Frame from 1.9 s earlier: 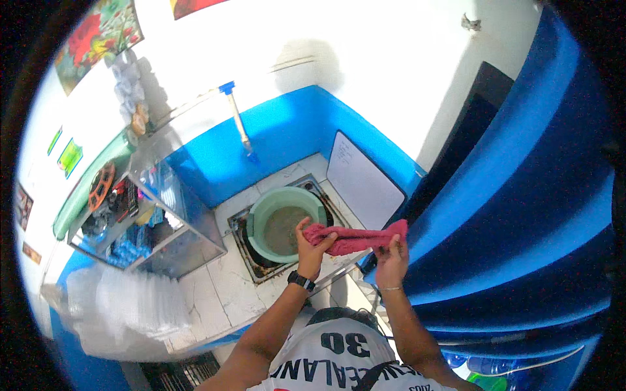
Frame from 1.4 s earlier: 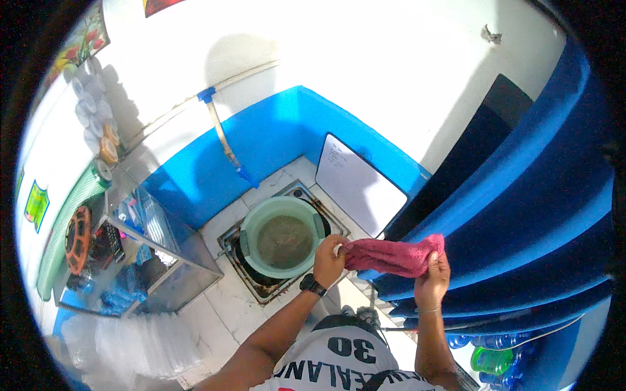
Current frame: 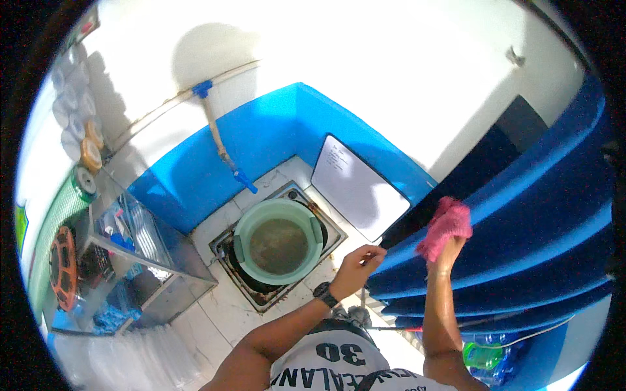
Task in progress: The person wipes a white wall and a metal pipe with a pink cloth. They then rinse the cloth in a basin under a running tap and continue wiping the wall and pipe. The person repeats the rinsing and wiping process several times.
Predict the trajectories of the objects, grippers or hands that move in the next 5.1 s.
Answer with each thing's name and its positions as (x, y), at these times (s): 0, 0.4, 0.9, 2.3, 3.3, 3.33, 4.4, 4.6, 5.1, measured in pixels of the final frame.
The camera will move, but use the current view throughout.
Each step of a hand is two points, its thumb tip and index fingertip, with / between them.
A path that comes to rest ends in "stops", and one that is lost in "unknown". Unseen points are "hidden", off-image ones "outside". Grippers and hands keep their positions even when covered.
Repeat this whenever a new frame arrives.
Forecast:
pink cloth: (446, 225) (402, 160) (338, 112) (367, 133) (417, 172) (419, 173) (449, 57) (500, 54) (472, 6)
left hand: (379, 259)/(381, 255) (309, 287)/(309, 286) (293, 282)/(294, 280) (275, 282)/(274, 280) (277, 273)/(275, 271) (276, 272)/(274, 270) (404, 144)/(399, 112) (455, 41)/(443, 3) (452, 32)/outside
right hand: (440, 216)/(440, 207) (399, 172)/(397, 148) (334, 114)/(326, 98) (356, 145)/(351, 121) (403, 173)/(398, 161) (405, 174)/(399, 161) (436, 64)/(428, 46) (487, 66)/(487, 43) (455, 7)/outside

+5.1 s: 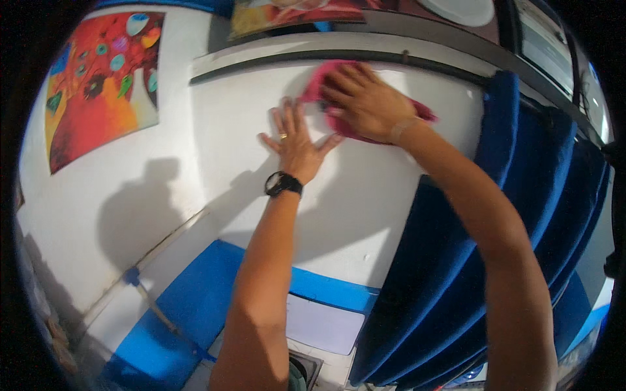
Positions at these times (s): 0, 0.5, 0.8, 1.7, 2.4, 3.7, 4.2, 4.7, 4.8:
pink cloth: (352, 101) (456, 138) (434, 128) (248, 101) (181, 180) (175, 178) (149, 261) (153, 259) (154, 259)
left hand: (341, 139)/(296, 102) (335, 139)/(291, 103) (338, 135)/(293, 102) (270, 201)/(244, 162) (100, 240)/(86, 215) (98, 237)/(78, 222) (93, 236)/(76, 221) stops
right hand: (335, 114)/(327, 87) (448, 133)/(455, 107) (420, 131)/(420, 104) (231, 106)/(226, 89) (161, 177)/(173, 161) (160, 194)/(155, 172) (151, 266)/(147, 256) (141, 274)/(139, 265) (151, 270)/(146, 261)

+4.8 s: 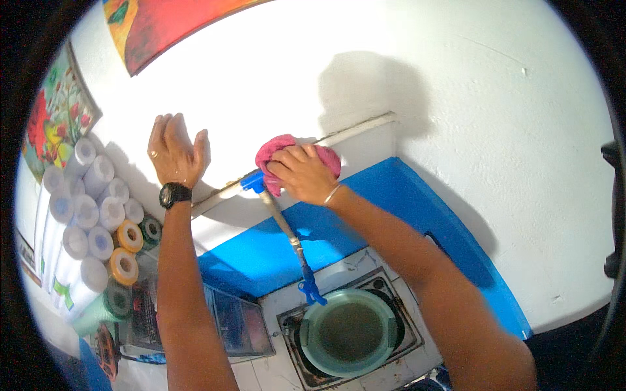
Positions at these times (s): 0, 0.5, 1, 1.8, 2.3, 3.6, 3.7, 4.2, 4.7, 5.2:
pink cloth: (291, 161) (270, 169) (324, 141) (371, 125) (308, 173) (377, 141) (374, 137) (377, 140) (310, 188) (302, 200)
right hand: (283, 173)/(280, 161) (251, 179)/(256, 173) (299, 146)/(307, 140) (358, 124)/(359, 118) (293, 165)/(291, 159) (348, 135)/(345, 127) (357, 120)/(356, 113) (361, 131)/(357, 112) (297, 208)/(293, 185) (282, 206)/(280, 181)

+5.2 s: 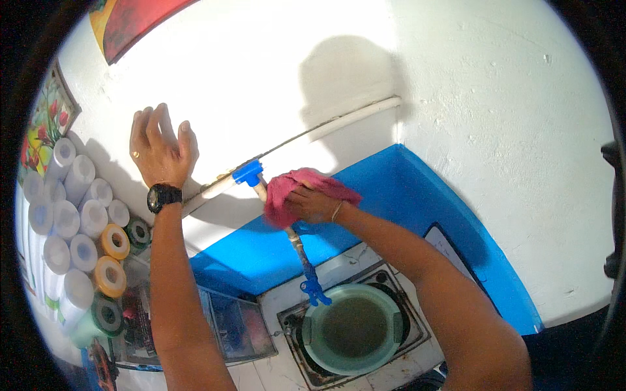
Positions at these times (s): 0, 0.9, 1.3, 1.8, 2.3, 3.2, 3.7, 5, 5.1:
pink cloth: (301, 195) (302, 182) (311, 197) (295, 181) (295, 159) (208, 198) (235, 190) (229, 199) (205, 212)
left hand: (185, 121)/(161, 103) (187, 121)/(162, 106) (188, 121)/(164, 102) (187, 120)/(164, 104) (188, 123)/(166, 105) (215, 235)/(196, 225) (231, 289)/(214, 281) (223, 260)/(189, 249) (223, 259)/(188, 249)
right hand: (279, 201)/(276, 175) (293, 202)/(286, 188) (310, 210)/(307, 202) (299, 197)/(299, 191) (280, 171)/(274, 153) (203, 223)/(189, 209) (228, 199)/(213, 183) (223, 199)/(210, 187) (199, 215)/(188, 204)

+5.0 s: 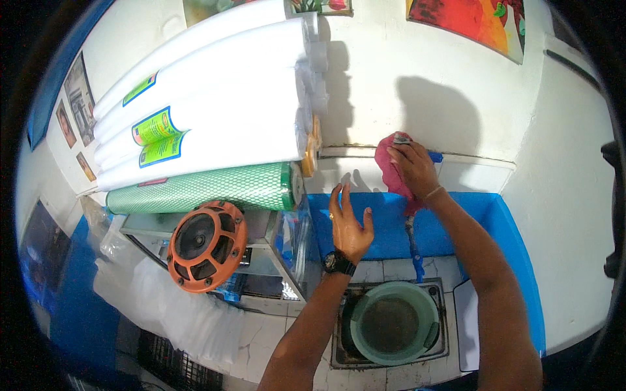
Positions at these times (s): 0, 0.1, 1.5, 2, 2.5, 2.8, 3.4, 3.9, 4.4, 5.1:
pink cloth: (398, 166) (372, 164) (416, 189) (402, 241) (430, 251) (406, 246) (396, 239) (414, 263) (407, 253) (398, 239)
left hand: (367, 208)/(344, 184) (368, 207)/(345, 183) (400, 159)/(391, 147) (401, 160)/(392, 147) (400, 159)/(392, 145) (401, 159)/(394, 146) (399, 160)/(392, 146) stops
right hand: (392, 163)/(388, 148) (364, 163)/(361, 150) (417, 184)/(419, 176) (401, 239)/(401, 237) (430, 237)/(428, 238) (405, 247)/(404, 244) (399, 246)/(396, 235) (416, 256)/(415, 250) (413, 250)/(408, 243) (395, 237)/(399, 227)

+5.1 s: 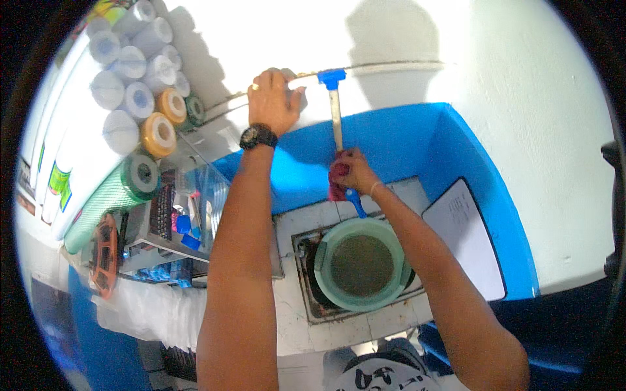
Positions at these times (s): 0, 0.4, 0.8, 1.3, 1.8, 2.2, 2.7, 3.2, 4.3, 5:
pink cloth: (338, 175) (380, 208) (386, 250) (373, 248) (376, 241) (394, 245) (382, 246) (381, 247) (377, 253) (377, 241)
left hand: (299, 90)/(285, 80) (301, 86)/(288, 75) (344, 171)/(345, 149) (373, 193)/(362, 187) (361, 225)/(366, 219) (379, 226)/(375, 223) (369, 236)/(365, 234) (378, 245)/(372, 238) (361, 232)/(359, 232) (369, 246)/(371, 245)
right hand: (334, 174)/(336, 162) (388, 202)/(384, 191) (392, 241)/(387, 234) (359, 226)/(367, 216) (368, 222)/(366, 220) (394, 232)/(389, 227) (376, 238)/(385, 235) (389, 245)/(386, 231) (383, 241)/(386, 234) (382, 220)/(380, 211)

